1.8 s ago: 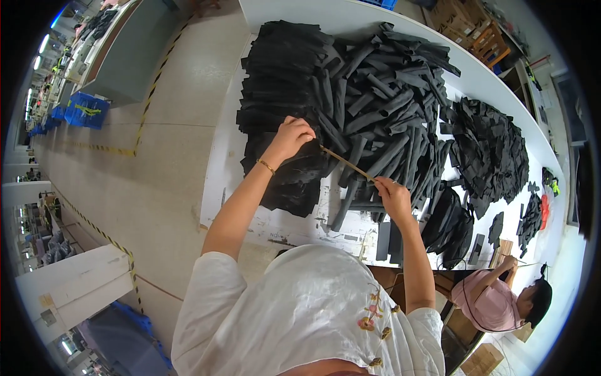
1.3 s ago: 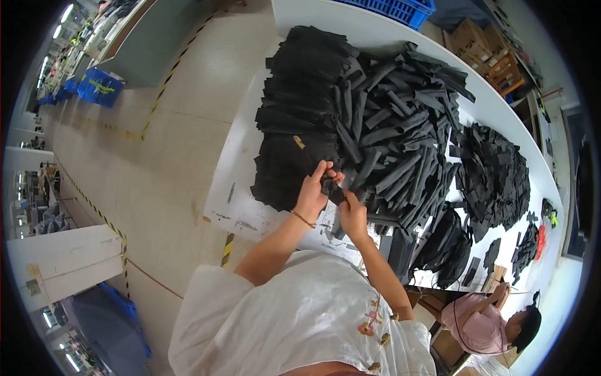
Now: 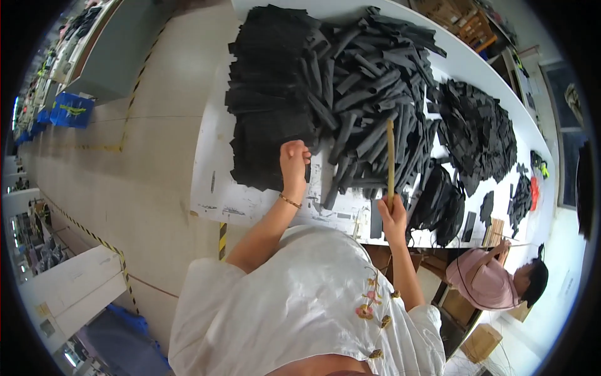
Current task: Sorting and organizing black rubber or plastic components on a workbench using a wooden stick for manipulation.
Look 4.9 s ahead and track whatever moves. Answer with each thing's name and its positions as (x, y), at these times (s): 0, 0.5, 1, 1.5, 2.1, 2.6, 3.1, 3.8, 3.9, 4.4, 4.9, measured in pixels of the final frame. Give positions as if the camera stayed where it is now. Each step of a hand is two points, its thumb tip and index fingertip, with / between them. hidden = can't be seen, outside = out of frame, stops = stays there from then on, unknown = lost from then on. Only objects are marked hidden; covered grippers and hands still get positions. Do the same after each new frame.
wooden stick: (391, 164) (351, 141) (477, 113) (403, 96) (416, 66) (348, 139) (342, 142) (318, 145) (317, 143) (305, 138) (321, 190)
black fabric tube: (307, 169) (340, 167) (407, 144) (343, 167) (382, 115) hidden hidden hidden hidden hidden hidden
black fabric tube: hidden hidden hidden hidden hidden hidden (295, 122) (324, 151) (319, 144) (313, 154) (302, 165)
left hand: (301, 142)/(303, 145) (343, 171)/(338, 156) (360, 204)/(354, 215) (355, 135)/(352, 133) (307, 115)/(303, 111) (296, 122)/(293, 120) (295, 124)/(293, 120) (327, 146)/(326, 139) (323, 138)/(313, 125) (305, 133)/(312, 133) (292, 123)/(297, 130)
right hand: (380, 201)/(382, 205) (351, 173)/(354, 175) (431, 119)/(426, 120) (365, 135)/(366, 129) (402, 108)/(408, 105) (378, 161)/(378, 156) (374, 163)/(374, 158) (349, 163)/(349, 155) (341, 164)/(340, 157) (321, 173)/(323, 173) (342, 224)/(342, 223)

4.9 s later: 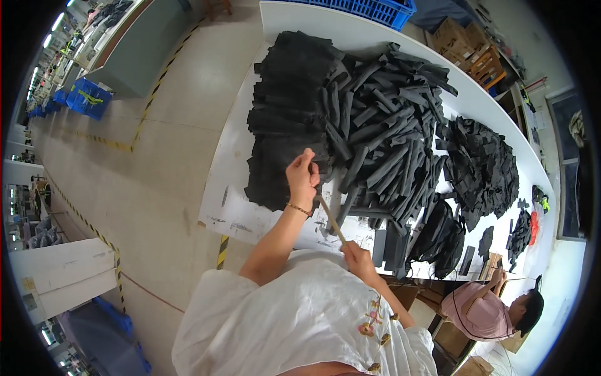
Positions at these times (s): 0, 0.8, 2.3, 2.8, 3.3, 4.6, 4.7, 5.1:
wooden stick: (330, 216) (349, 143) (429, 112) (363, 162) (348, 170) (336, 216) (342, 216) (337, 218)
black fabric tube: (315, 191) (352, 203) (375, 155) hidden hidden hidden hidden hidden
black fabric tube: hidden hidden hidden hidden (318, 153) (323, 190) (328, 189) (325, 180)
left hand: (309, 150)/(313, 157) (363, 195)/(363, 199) (360, 199)/(360, 209) (309, 147)/(307, 145) (317, 150)/(318, 148) (321, 156)/(325, 161) (322, 152)/(328, 159) (323, 158)/(328, 167)
right hand: (346, 250)/(346, 249) (370, 180)/(368, 186) (397, 143)/(398, 148) (387, 187)/(387, 184) (376, 188)/(375, 183) (351, 249)/(354, 250) (358, 248)/(359, 249) (348, 247)/(347, 248)

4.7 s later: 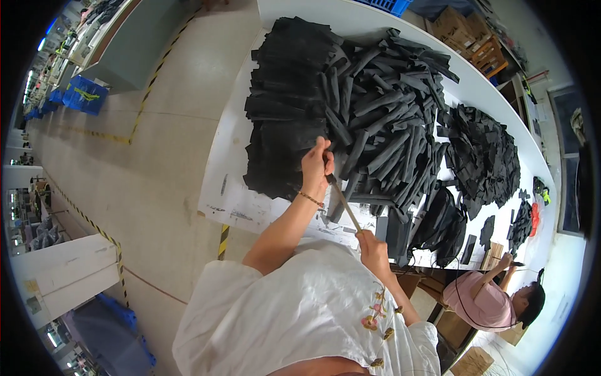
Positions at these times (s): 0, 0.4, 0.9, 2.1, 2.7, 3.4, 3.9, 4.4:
wooden stick: (344, 202) (338, 205) (373, 156) (383, 113) (382, 106) (361, 157) (340, 155) (316, 154)
black fabric tube: (329, 175) (326, 166) (331, 173) (350, 189) (363, 179) (396, 118) stops
black fabric tube: hidden hidden hidden hidden hidden (311, 129) (349, 163) (322, 166)
left hand: (323, 138)/(329, 144) (324, 144)/(329, 152) (298, 129)/(308, 132) (362, 160)/(363, 155) (331, 140)/(333, 145) (312, 133)/(311, 128) (347, 160)/(350, 152) (316, 141)/(321, 143)
right hand: (360, 235)/(361, 236) (350, 234)/(349, 235) (351, 213)/(361, 200) (366, 163)/(373, 158) (378, 152)/(387, 151) (389, 181)/(388, 176) (358, 177)/(358, 166) (332, 188)/(334, 183)

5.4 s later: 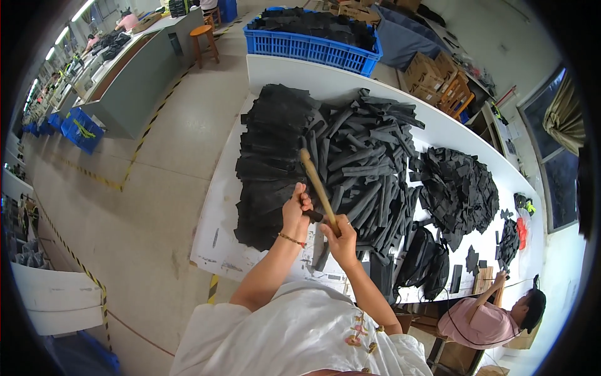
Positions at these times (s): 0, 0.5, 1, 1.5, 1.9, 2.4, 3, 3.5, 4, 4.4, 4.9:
wooden stick: (320, 192) (323, 189) (348, 206) (330, 186) (361, 180) (344, 184) (349, 182) (362, 183) (354, 183) (346, 186) (357, 183)
black fabric tube: (313, 215) (317, 213) (305, 199) (319, 213) (336, 220) (331, 228) (333, 227) (333, 227) (328, 230) (327, 229) (333, 236)
left hand: (301, 184)/(306, 188) (304, 180)/(310, 184) (292, 174)/(301, 178) (309, 180)/(315, 186) (328, 194)/(317, 191) (330, 221)/(329, 216) (337, 220)/(339, 222) (329, 219)/(333, 223) (327, 231)/(329, 231) (322, 227)/(326, 222) (328, 234)/(331, 235)
right hand: (323, 225)/(328, 220) (325, 226)/(326, 225) (351, 240)/(350, 237) (332, 223)/(336, 222) (348, 216)/(347, 219) (338, 221)/(336, 223) (342, 217)/(341, 225) (345, 217)/(342, 225) (338, 218)/(334, 226) (335, 220)/(333, 231) (340, 219)/(335, 228)

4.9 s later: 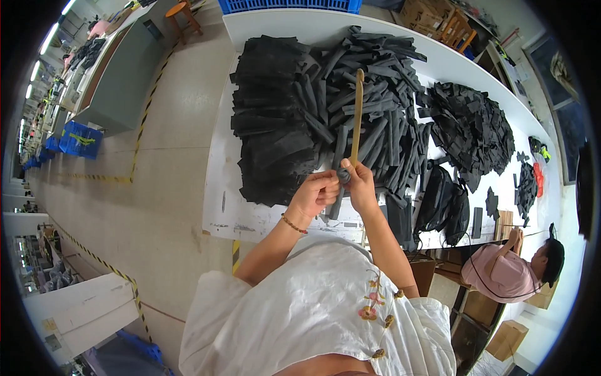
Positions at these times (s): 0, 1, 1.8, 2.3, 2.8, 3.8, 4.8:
wooden stick: (358, 118) (430, 114) (349, 138) (361, 126) (400, 75) (348, 151) (310, 159)
black fabric tube: (341, 180) (356, 163) (341, 187) (345, 191) (368, 107) stops
black fabric tube: hidden hidden hidden hidden hidden (297, 147) (316, 171)
left hand: (333, 177)/(337, 178) (318, 166)/(319, 176) (338, 156)/(339, 158) (344, 169)/(343, 173) (318, 165)/(313, 165) (302, 146)/(300, 143) (305, 147)/(308, 147)
right hand: (345, 159)/(341, 171) (402, 148)/(392, 149) (345, 175)/(350, 178) (353, 171)/(355, 170) (402, 105)/(406, 101) (382, 163)/(379, 157) (333, 187)/(330, 185)

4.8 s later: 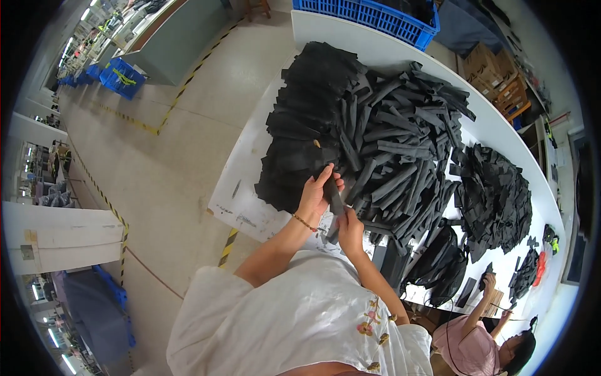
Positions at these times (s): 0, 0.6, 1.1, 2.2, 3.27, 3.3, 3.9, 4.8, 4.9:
wooden stick: (331, 179) (347, 223) (335, 239) (436, 157) (437, 139) (423, 141) (368, 179) (336, 184) (323, 186)
black fabric tube: (332, 193) (335, 192) (311, 199) (379, 193) (405, 159) (405, 159) hidden hidden hidden
black fabric tube: hidden hidden hidden hidden hidden hidden (321, 152) (343, 190) (322, 185)
left hand: (329, 167)/(332, 167) (325, 157)/(331, 161) (303, 148)/(312, 153) (343, 238)/(339, 240) (339, 177)/(337, 175) (335, 167)/(332, 163) (326, 154)/(323, 154) (339, 174)/(328, 153) (317, 165)/(313, 150)
right hand: (343, 213)/(340, 210) (355, 251)/(352, 253) (356, 274)/(355, 277) (398, 183)/(394, 185) (422, 166)/(423, 167) (415, 174)/(415, 174) (391, 207)/(391, 201) (357, 210)/(356, 203) (348, 215)/(346, 209)

